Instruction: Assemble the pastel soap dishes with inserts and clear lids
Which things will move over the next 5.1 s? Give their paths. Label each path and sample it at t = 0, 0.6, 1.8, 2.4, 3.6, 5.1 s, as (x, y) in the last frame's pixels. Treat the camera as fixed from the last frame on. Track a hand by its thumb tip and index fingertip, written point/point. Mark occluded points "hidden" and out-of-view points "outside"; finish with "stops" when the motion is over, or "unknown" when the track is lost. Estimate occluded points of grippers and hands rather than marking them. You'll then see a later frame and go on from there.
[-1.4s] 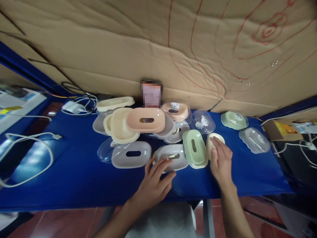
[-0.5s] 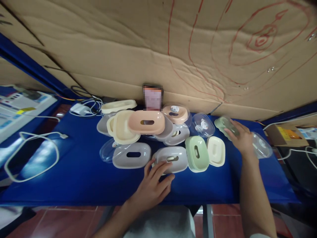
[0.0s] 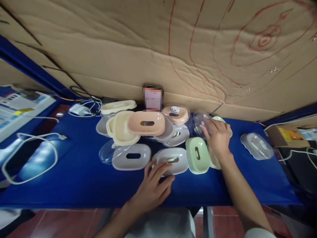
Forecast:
green slotted soap dish: (216, 126) (226, 130) (221, 157) stops
gray slotted soap dish: (257, 146) (257, 146) hidden (174, 181) (186, 140) (191, 141)
cream soap dish base: (221, 124) (223, 132) stops
cream soap dish base: hidden hidden hidden (154, 190) (158, 181) (184, 127)
clear plastic lid: (259, 144) (259, 144) hidden (206, 139) (207, 123) (207, 123)
left hand: (168, 180)/(173, 179) (168, 181)/(173, 181) (167, 189)/(176, 187) (183, 196)/(156, 156) (162, 209)/(135, 168) (128, 167)/(124, 162)
right hand: (204, 126)/(205, 118) (226, 135)/(228, 132) unknown

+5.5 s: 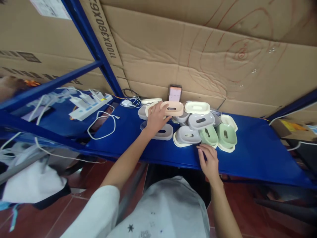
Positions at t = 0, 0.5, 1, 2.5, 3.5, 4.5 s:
gray slotted soap dish: (189, 136) (189, 136) (188, 138) (179, 149) (178, 146) (241, 153)
gray slotted soap dish: (161, 132) (161, 132) (161, 132) (161, 132) (161, 132) (157, 137)
clear plastic lid: (144, 125) (144, 125) (144, 125) (150, 126) (180, 144) (244, 152)
left hand: (169, 116)/(167, 104) (159, 122)/(160, 118) (179, 157)/(182, 153) (147, 132)/(146, 125) (169, 159)/(172, 142) (164, 151)/(166, 142)
right hand: (200, 151)/(196, 147) (199, 150)/(196, 144) (196, 150)/(195, 141) (186, 158)/(186, 146) (184, 159)/(183, 146) (236, 168)/(249, 163)

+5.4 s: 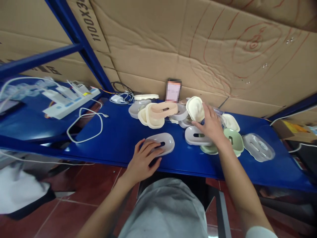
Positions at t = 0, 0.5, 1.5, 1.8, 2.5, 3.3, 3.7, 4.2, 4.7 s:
gray slotted soap dish: (159, 144) (151, 137) (171, 143) (170, 149) (171, 150) (170, 156) (174, 157) (254, 121) (248, 123)
cream soap dish base: (196, 109) (185, 143) hidden hidden hidden hidden hidden hidden hidden
clear plastic lid: (214, 117) (214, 117) (214, 117) (214, 117) (219, 114) (172, 154) (175, 155) (255, 119) (249, 122)
left hand: (158, 157)/(163, 152) (149, 152)/(152, 146) (170, 156)/(175, 149) (165, 161)/(170, 156) (166, 162)/(169, 149) (169, 170)/(169, 144) (168, 172)/(169, 144) (167, 166)/(172, 152) (187, 153)/(192, 140)
right hand: (194, 122)/(202, 107) (192, 146)/(186, 136) (181, 157)/(175, 145) (192, 152)/(186, 143) (217, 123)/(222, 109) (177, 171)/(170, 155) (178, 171)/(173, 156) (250, 120)/(258, 117) (228, 135)/(229, 128)

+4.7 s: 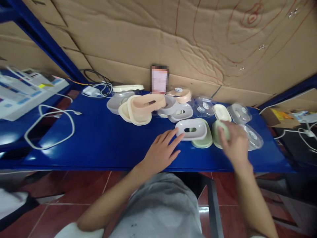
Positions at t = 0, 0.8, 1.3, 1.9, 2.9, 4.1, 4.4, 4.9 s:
green slotted soap dish: (204, 136) (199, 134) (187, 146) (175, 150) (173, 150) (268, 136) stops
gray slotted soap dish: (191, 130) (139, 135) stops
cream soap dish base: (224, 146) (224, 146) (224, 146) (224, 146) (224, 146) (224, 146) (224, 146) (210, 138)
cream soap dish base: hidden (191, 141) (185, 161) hidden hidden hidden hidden hidden
clear plastic lid: (205, 106) (205, 106) (205, 106) (205, 106) (175, 150) (270, 135) stops
left hand: (177, 149)/(182, 136) (154, 158)/(160, 150) (175, 160)/(183, 150) (166, 161)/(170, 155) (165, 159)/(165, 141) (140, 147)/(142, 143) (133, 146)/(132, 137) (157, 167)/(164, 165)
right hand: (220, 128)/(221, 120) (204, 149)/(202, 141) (195, 162)/(192, 153) (198, 127)/(201, 115) (178, 166)/(174, 150) (264, 138)/(271, 135) (269, 142)/(275, 132) (215, 147)/(220, 139)

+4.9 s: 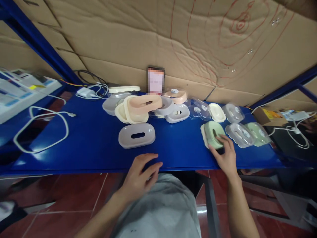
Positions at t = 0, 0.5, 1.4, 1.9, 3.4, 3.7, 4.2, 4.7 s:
green slotted soap dish: (214, 134) (189, 148) (172, 147) (172, 147) (247, 119) stops
gray slotted soap dish: (137, 136) (137, 136) (137, 136) (137, 136) (137, 136) (153, 147) (173, 147) (168, 141)
cream soap dish base: (205, 137) (187, 159) hidden hidden hidden hidden hidden hidden
cream soap dish base: (217, 112) (217, 112) (217, 112) (217, 112) (217, 112) (217, 112) (217, 114) (202, 148)
clear plastic lid: (198, 110) (198, 110) (197, 111) (196, 123) (249, 118) stops
left hand: (154, 167)/(161, 165) (176, 160)/(185, 148) (165, 160)/(170, 154) (164, 159)/(167, 145) (141, 154)/(144, 147) (142, 159)/(145, 153) (164, 158)/(168, 154) (158, 155)/(160, 149)
right hand: (210, 145)/(215, 137) (191, 166)/(190, 153) (202, 120)/(207, 116) (201, 135)/(202, 123) (241, 123)/(256, 116) (201, 131)/(203, 119) (210, 122)/(213, 115) (199, 159)/(197, 151)

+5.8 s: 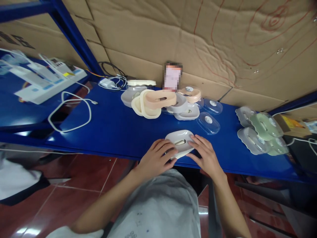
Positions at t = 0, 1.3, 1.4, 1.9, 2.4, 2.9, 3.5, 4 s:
gray slotted soap dish: (180, 142) (179, 145) (179, 145) (207, 134) (235, 119) stops
gray slotted soap dish: (187, 112) (187, 112) (187, 112) (187, 112) (188, 112) (182, 144) (175, 142) (175, 139)
peach slotted soap dish: (160, 99) (160, 99) (160, 99) (160, 99) (160, 99) (160, 99) (172, 103) (152, 104)
clear plastic lid: (209, 122) (180, 142) (180, 143) (209, 132) (237, 117) stops
left hand: (175, 157)/(178, 153) (174, 158)/(172, 133) (174, 158)/(174, 135) (172, 154)/(176, 140) (171, 152)/(175, 143) (174, 156)/(178, 147) (167, 154)/(170, 147) (166, 151)/(169, 144)
right hand: (188, 154)/(187, 142) (187, 159)/(183, 148) (187, 159)/(183, 149) (209, 146)/(211, 134) (192, 126)/(189, 116) (190, 147)/(183, 140) (175, 114)/(171, 109) (170, 111)/(171, 99)

